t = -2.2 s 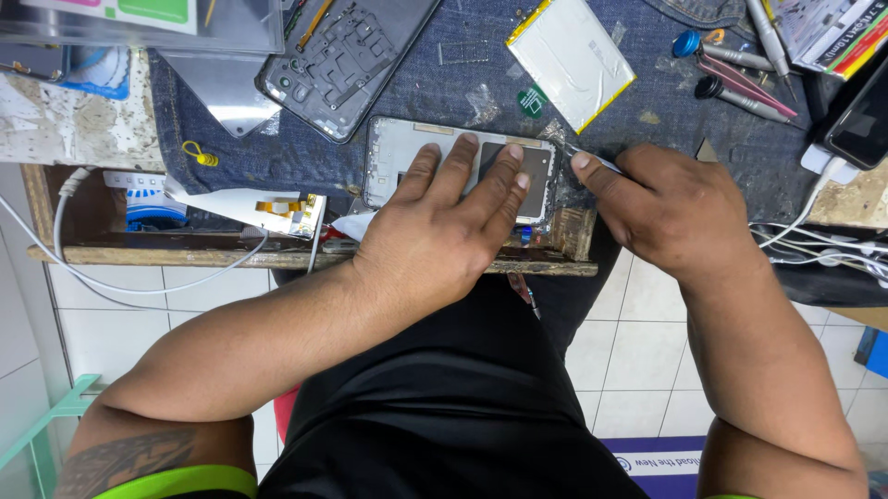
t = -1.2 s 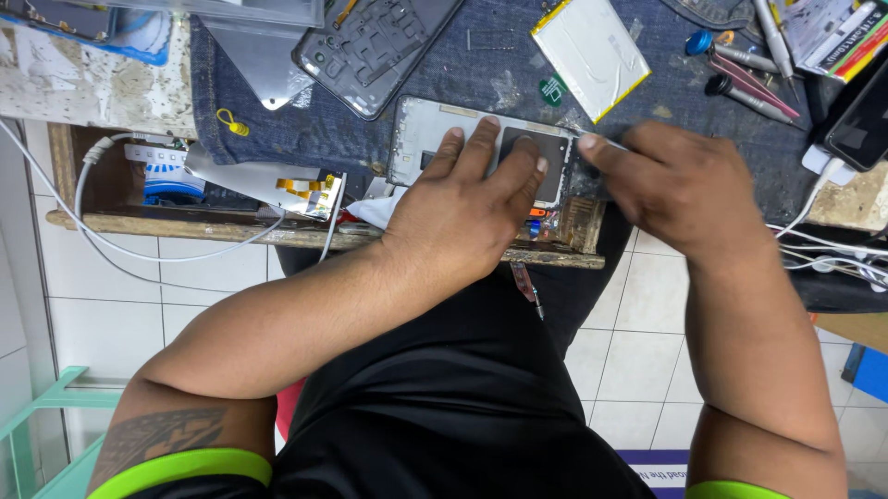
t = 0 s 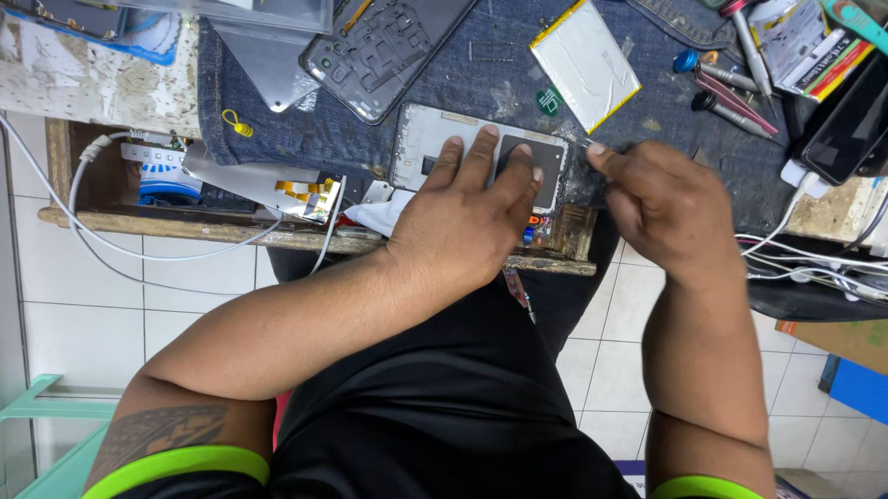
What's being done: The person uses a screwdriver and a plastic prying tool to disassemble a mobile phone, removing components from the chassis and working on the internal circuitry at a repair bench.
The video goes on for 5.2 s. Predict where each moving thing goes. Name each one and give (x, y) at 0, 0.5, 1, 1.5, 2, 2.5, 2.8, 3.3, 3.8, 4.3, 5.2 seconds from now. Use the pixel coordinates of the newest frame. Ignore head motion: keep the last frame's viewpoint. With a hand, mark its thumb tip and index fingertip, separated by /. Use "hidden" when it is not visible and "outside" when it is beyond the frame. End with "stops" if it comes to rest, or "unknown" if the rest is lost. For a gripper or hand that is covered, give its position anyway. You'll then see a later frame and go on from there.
blue-handled metal prying tool: (597, 147) (583, 143) (587, 147) (580, 155) (588, 156) (588, 161) (590, 170) (582, 167) stops
left hand: (510, 222)/(534, 173) (510, 222)/(532, 175) (506, 224)/(524, 178) (506, 224)/(521, 174) (503, 228)/(526, 174) (510, 233)/(527, 178) (507, 230)/(525, 179) (505, 232)/(523, 182) (505, 232)/(516, 188) (499, 273)/(514, 179) (502, 252)/(517, 188)
right hand: (611, 173)/(597, 155) (607, 182)/(590, 159) (607, 196)/(588, 164) (596, 201)/(582, 164) (611, 199)/(590, 169) (600, 200)/(584, 169) (605, 201)/(600, 164) (589, 205)/(584, 166) (587, 210)/(583, 167) (582, 205)/(581, 166) (587, 203)/(582, 162)

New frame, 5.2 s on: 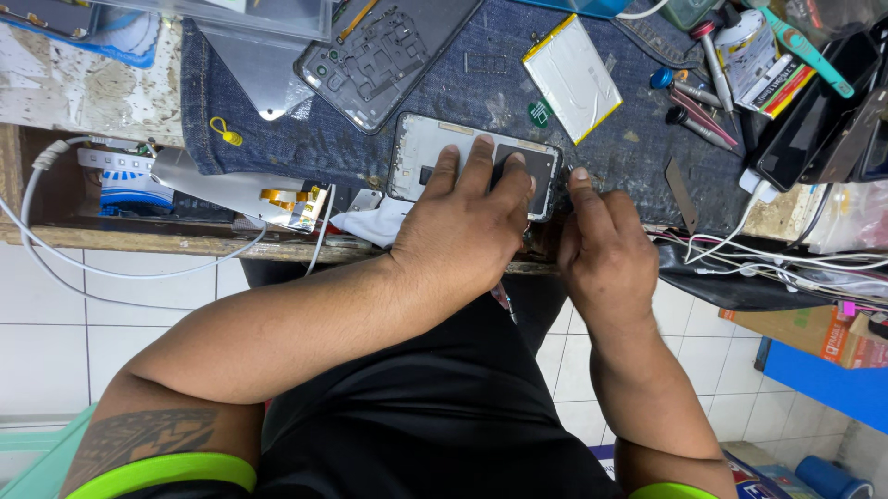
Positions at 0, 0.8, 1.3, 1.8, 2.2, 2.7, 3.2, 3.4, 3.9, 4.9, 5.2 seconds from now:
blue-handled metal prying tool: (573, 171) (579, 157) (584, 156) (575, 158) (574, 163) (573, 165) (577, 157) (563, 152) (525, 143) (452, 115) (457, 118)
left hand: (499, 256)/(513, 195) (499, 227)/(525, 181) (500, 227)/(528, 178) (499, 231)/(521, 181) (501, 230)/(521, 180) (500, 230)/(520, 182) (503, 230)/(526, 181) (503, 227)/(524, 181) (499, 232)/(512, 183) (504, 240)/(510, 197) (500, 239)/(508, 193)
right hand: (579, 209)/(576, 170) (591, 208)/(585, 165) (587, 204)/(584, 164) (578, 212)/(581, 166) (578, 206)/(579, 162) (583, 207)/(579, 166) (592, 195)/(579, 160) (583, 181)/(567, 158) (527, 162)/(511, 144) (488, 139)/(456, 119) (467, 142)/(435, 113)

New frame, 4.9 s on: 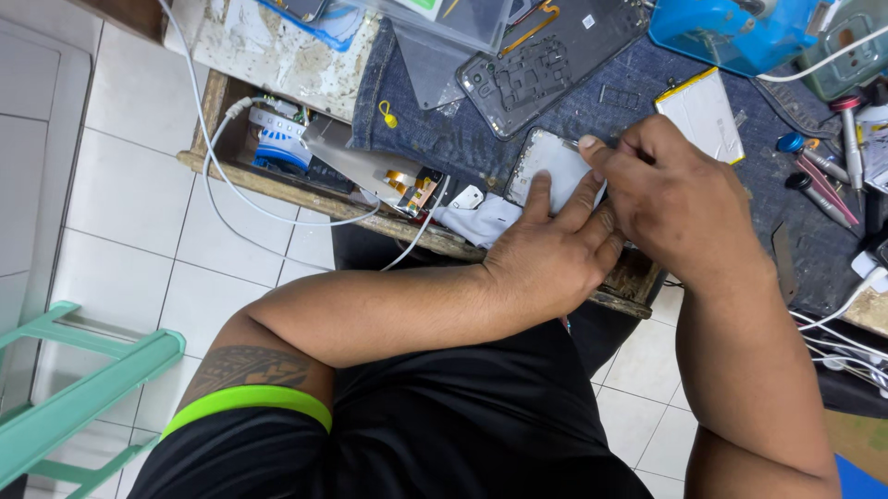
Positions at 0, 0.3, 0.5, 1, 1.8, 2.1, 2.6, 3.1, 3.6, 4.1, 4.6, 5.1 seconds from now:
silver phone chassis: (580, 190) (580, 190) (580, 190) (580, 190) (580, 190) (580, 190) (580, 190) (580, 190) (580, 190) (624, 226) (625, 215) (623, 210)
blue-handled metal prying tool: (580, 146) (585, 149) (582, 143) (571, 139) (568, 139) (576, 143) (575, 144) (585, 131) (605, 138) (685, 214) (730, 241) (721, 293)
left hand: (593, 270)/(608, 232) (588, 270)/(605, 229) (589, 272)/(613, 230) (593, 274)/(623, 222) (587, 289)/(618, 227) (586, 274)/(612, 229) (587, 270)/(606, 231) (590, 265)/(618, 225) (591, 261)/(622, 219) (629, 233)/(645, 197) (638, 225)/(622, 219) (573, 254)/(587, 224)
right hand: (607, 173)/(584, 149) (587, 172)/(566, 140) (590, 169)/(566, 138) (580, 150)/(561, 124) (577, 151)/(558, 129) (579, 152)/(573, 137) (576, 152)/(584, 156) (574, 140)/(569, 126) (588, 140)/(582, 124) (666, 214)/(668, 197) (719, 249)/(724, 237) (716, 304)/(727, 290)

